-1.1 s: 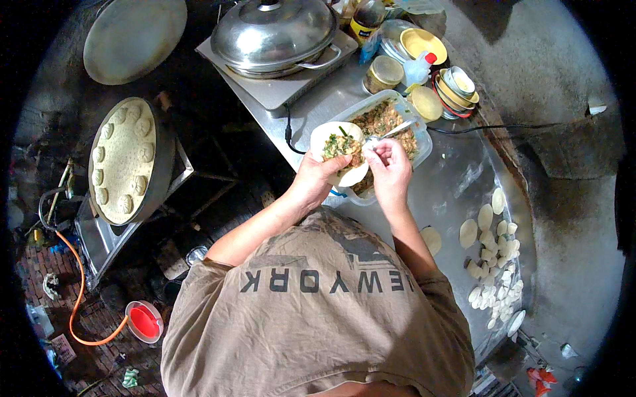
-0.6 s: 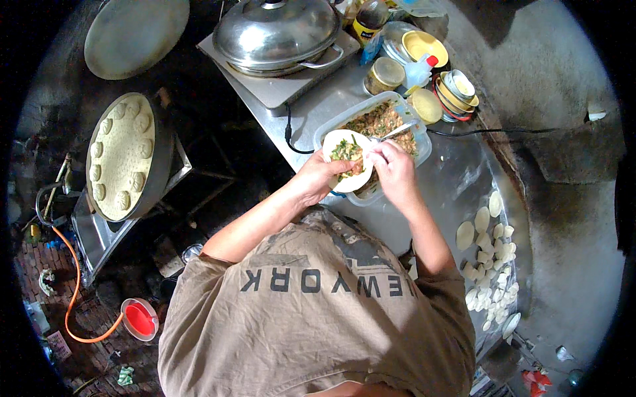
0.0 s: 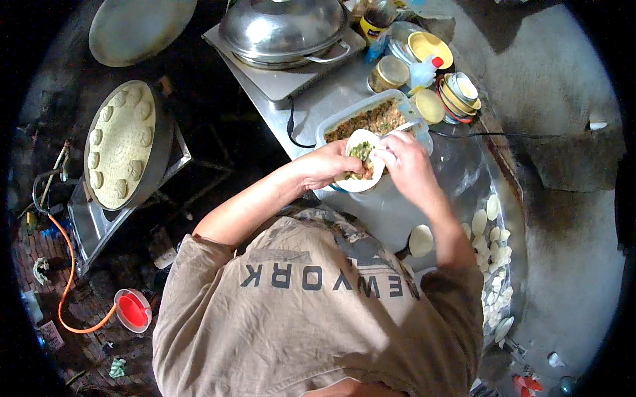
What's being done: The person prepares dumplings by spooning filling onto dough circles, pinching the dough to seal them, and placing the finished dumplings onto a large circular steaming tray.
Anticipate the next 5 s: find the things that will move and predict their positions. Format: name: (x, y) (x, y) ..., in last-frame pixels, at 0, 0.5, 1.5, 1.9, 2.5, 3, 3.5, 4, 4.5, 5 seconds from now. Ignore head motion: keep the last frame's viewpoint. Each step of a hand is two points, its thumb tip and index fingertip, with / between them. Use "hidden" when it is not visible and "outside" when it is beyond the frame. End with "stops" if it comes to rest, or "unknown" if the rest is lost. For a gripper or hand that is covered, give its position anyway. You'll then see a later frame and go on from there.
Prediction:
hand-filled dough dumpling: (360, 161) (358, 167) (363, 154) (362, 167) (363, 152) (370, 155) (364, 153) (359, 169) (354, 158) (341, 173)
left hand: (366, 167)/(377, 153) (369, 166)/(379, 159) (364, 146)/(373, 141) (374, 160)/(379, 164) (364, 154)/(374, 136) (368, 154)/(384, 142) (362, 128)/(375, 133) (377, 134)/(385, 151) (347, 129)/(367, 139) (344, 121)/(368, 151)
right hand: (379, 150)/(387, 148) (377, 158)/(381, 152) (378, 147)/(385, 140) (377, 162)/(381, 149) (379, 154)/(380, 149) (381, 147)/(386, 137) (377, 151)/(381, 145) (368, 169)/(378, 157) (369, 162)/(371, 153) (357, 171)/(357, 160)

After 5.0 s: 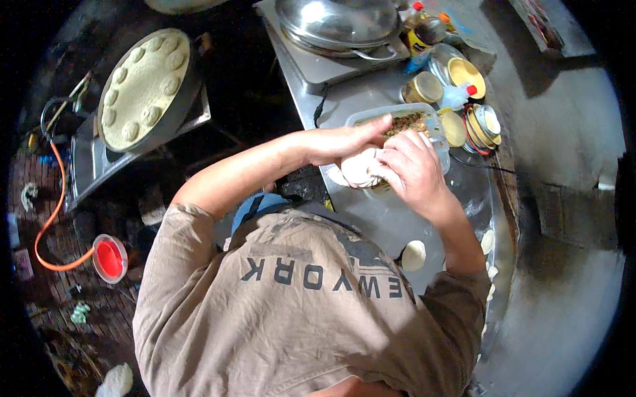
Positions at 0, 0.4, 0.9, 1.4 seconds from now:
hand-filled dough dumpling: (362, 167) (306, 145) (148, 126) (146, 113)
left hand: (379, 117)/(391, 154) (287, 127)/(304, 128) (125, 152)/(143, 141) (118, 127)/(117, 117)
right hand: (381, 167)/(384, 155) (297, 150)/(295, 121) (139, 140)/(135, 121) (131, 106)/(128, 88)

